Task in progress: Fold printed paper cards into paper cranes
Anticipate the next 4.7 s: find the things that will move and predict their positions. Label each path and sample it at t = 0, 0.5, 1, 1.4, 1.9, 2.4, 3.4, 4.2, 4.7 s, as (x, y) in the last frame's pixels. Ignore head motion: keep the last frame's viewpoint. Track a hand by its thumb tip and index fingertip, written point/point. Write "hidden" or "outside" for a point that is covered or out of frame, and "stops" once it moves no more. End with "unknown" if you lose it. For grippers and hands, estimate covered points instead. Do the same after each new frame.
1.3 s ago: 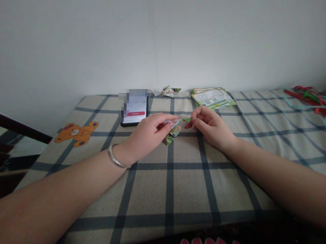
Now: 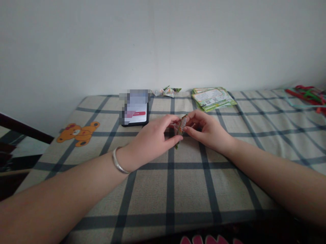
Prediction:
folded green and white printed paper: (181, 128) (180, 127) (180, 127) (180, 127) (180, 128) (181, 130) (178, 133) (176, 134) (175, 135)
left hand: (180, 138)/(180, 121) (181, 139)/(181, 120) (179, 135)/(181, 116) (177, 132)/(179, 118) (175, 132)/(181, 120) (178, 133)/(181, 122) (171, 132)/(178, 126) (170, 133)/(174, 130) (168, 134)/(174, 134)
right hand: (183, 130)/(185, 126) (182, 133)/(184, 121) (185, 132)/(182, 120) (188, 127)/(181, 120) (189, 127)/(183, 124) (188, 127)/(188, 126) (187, 132)/(185, 133) (187, 136)/(183, 139) (185, 141)/(178, 141)

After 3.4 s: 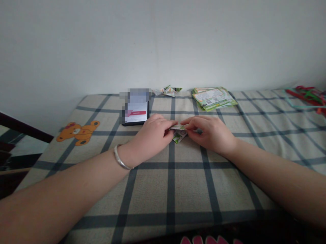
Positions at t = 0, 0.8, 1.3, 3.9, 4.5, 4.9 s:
left hand: (172, 131)/(179, 125) (171, 132)/(175, 129) (169, 133)/(175, 133) (172, 138)/(171, 133) (172, 136)/(172, 133) (173, 136)/(173, 131)
right hand: (189, 131)/(186, 132) (189, 135)/(184, 138) (186, 140)/(178, 140) (184, 140)/(184, 140) (185, 141)/(180, 140) (187, 132)/(186, 133)

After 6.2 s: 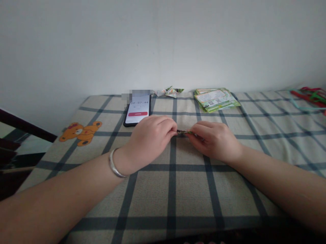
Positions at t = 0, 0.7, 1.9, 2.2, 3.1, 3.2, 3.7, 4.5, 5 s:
left hand: (174, 131)/(174, 133) (182, 132)/(180, 133) (178, 129)/(178, 131) (178, 129)/(178, 133) (175, 127)/(176, 132) (174, 125)/(175, 129) (171, 137)/(176, 137) (177, 143)/(171, 140) (175, 140)/(171, 140)
right hand: (189, 135)/(194, 140) (189, 134)/(193, 137) (187, 134)/(197, 143) (187, 133)/(198, 142) (186, 134)/(189, 136) (188, 132)/(188, 132) (191, 142)/(188, 141) (188, 147)/(185, 144) (190, 141)/(191, 142)

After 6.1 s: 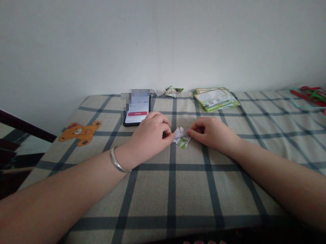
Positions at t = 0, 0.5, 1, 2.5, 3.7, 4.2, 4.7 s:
left hand: (175, 134)/(168, 139) (175, 134)/(168, 139) (179, 138)/(173, 142) (177, 138)/(175, 139) (178, 136)/(182, 134) (177, 137)/(183, 136) (175, 141)/(180, 138)
right hand: (188, 132)/(196, 137) (189, 131)/(194, 135) (190, 134)/(194, 139) (189, 135)/(189, 135) (188, 133)/(185, 132) (188, 133)/(186, 132) (190, 137)/(184, 138)

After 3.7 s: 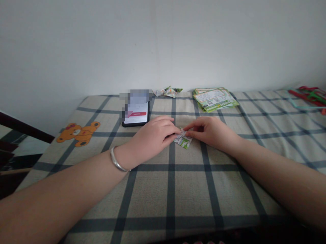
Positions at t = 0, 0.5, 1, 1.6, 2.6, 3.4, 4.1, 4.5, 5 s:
left hand: (176, 136)/(181, 134) (175, 138)/(182, 136) (174, 141)/(179, 139) (172, 142)/(180, 139) (169, 142)/(177, 139) (170, 144)/(174, 143) (175, 138)/(179, 130) (178, 139)/(179, 130) (177, 133)/(177, 131)
right hand: (186, 134)/(184, 132) (187, 133)/(185, 133) (188, 137)/(182, 138) (191, 137)/(186, 139) (200, 137)/(193, 139) (200, 133)/(195, 138) (188, 136)/(188, 134) (187, 137)/(186, 134) (190, 131)/(190, 132)

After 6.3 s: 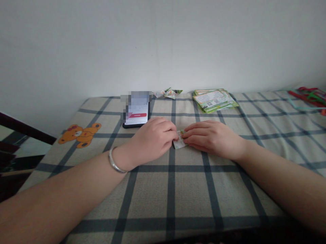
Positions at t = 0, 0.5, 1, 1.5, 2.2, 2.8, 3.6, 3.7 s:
left hand: (173, 138)/(177, 141) (177, 146)/(178, 142) (175, 141)/(175, 144) (173, 137)/(169, 143) (175, 137)/(169, 141) (176, 136)/(170, 139) (176, 135)/(176, 134) (176, 135)/(176, 135)
right hand: (190, 146)/(184, 144) (192, 146)/(184, 139) (192, 140)/(189, 139) (192, 137)/(191, 139) (188, 135)/(192, 136) (189, 134)/(187, 135) (187, 134)/(183, 135) (187, 134)/(183, 133)

